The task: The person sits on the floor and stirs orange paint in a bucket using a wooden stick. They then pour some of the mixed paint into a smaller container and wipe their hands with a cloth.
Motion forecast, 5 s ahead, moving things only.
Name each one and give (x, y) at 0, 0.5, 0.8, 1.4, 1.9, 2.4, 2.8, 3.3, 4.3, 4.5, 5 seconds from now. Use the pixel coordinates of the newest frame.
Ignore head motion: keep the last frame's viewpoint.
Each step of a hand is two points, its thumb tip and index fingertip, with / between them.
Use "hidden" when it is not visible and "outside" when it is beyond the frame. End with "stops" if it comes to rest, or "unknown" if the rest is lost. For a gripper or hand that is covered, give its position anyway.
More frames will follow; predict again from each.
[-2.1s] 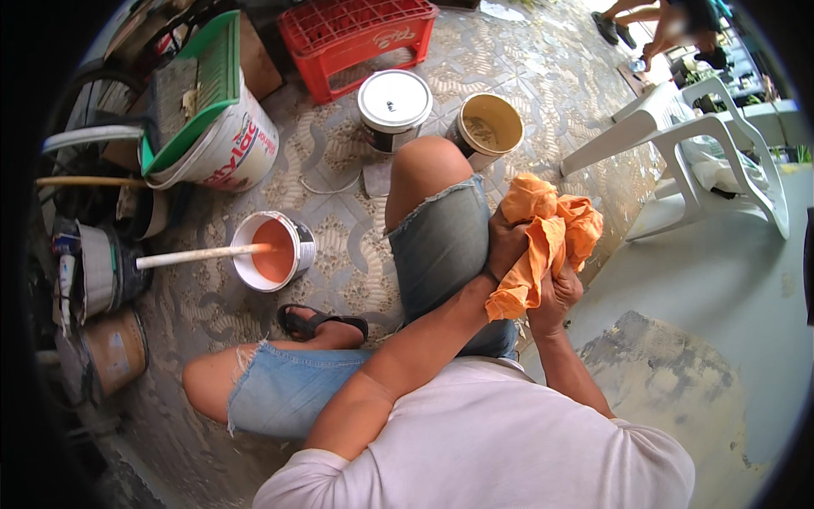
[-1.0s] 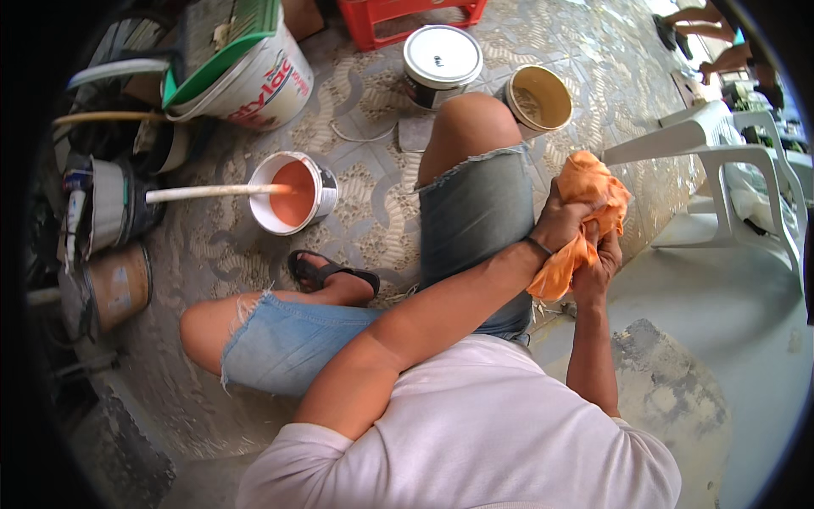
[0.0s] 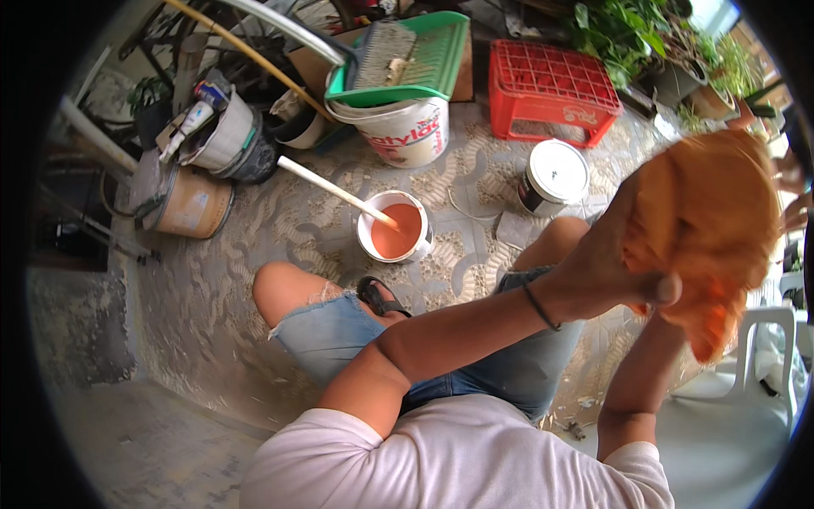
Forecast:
orange cloth: (702, 229) (486, 77) (558, 50) (481, 145) (365, 224) (225, 259) (294, 269) stops
open black bucket with tan interior: (613, 233) (613, 233) (613, 233) (613, 233) (613, 233) (613, 233) (613, 233) (608, 234) (599, 251) (600, 251) (531, 208)
left hand: (673, 279)/(637, 160) (486, 106)/(475, 71) (484, 143)/(471, 116) (430, 170)/(429, 146) (300, 238)/(299, 219) (198, 263)/(210, 256) (237, 306)/(248, 310) (171, 308)/(180, 309) (468, 267)/(470, 269) (503, 261)/(506, 266) (491, 232)/(491, 215)
right hand: (668, 218)/(677, 183) (493, 95)/(496, 78) (555, 46)/(561, 42) (474, 135)/(475, 121) (401, 266)/(405, 252) (651, 216)/(645, 219) (619, 284)/(610, 291) (640, 244)/(627, 249) (628, 273)/(629, 265) (636, 260)/(633, 250) (591, 205)/(581, 193)

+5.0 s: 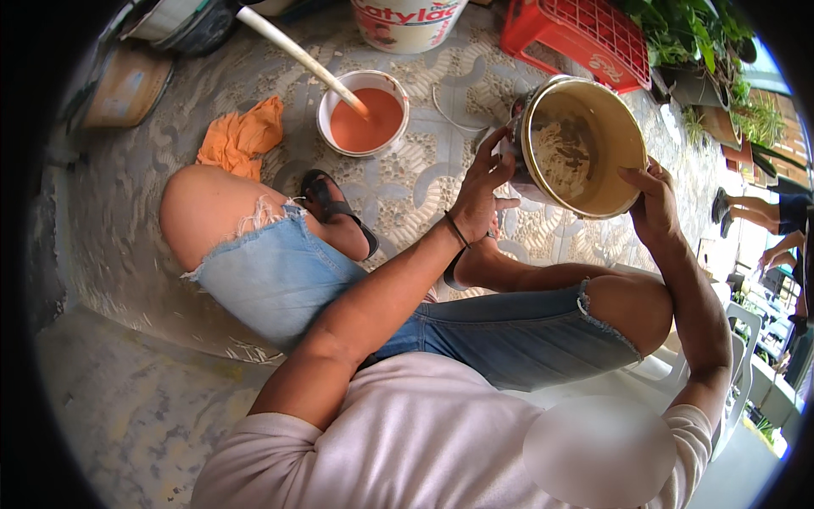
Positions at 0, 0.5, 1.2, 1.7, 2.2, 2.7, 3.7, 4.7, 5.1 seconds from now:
open black bucket with tan interior: (577, 148) (465, 109) (422, 112) (428, 115) (429, 117) (433, 119) (454, 105) (606, 192) (563, 200)
left hand: (512, 154)/(503, 132) (437, 137)/(438, 123) (412, 141)/(432, 131) (418, 147)/(446, 141) (423, 149)/(450, 144) (425, 151)/(452, 145) (415, 149)/(423, 142) (311, 97)/(334, 99) (147, 81)/(169, 71)
right hand: (625, 169)/(615, 151) (543, 123)/(542, 120) (493, 107)/(499, 110) (483, 104)/(496, 109) (479, 103)/(498, 110) (473, 101)/(494, 110) (506, 104)/(504, 106) (633, 233)/(633, 232) (586, 261)/(581, 263)

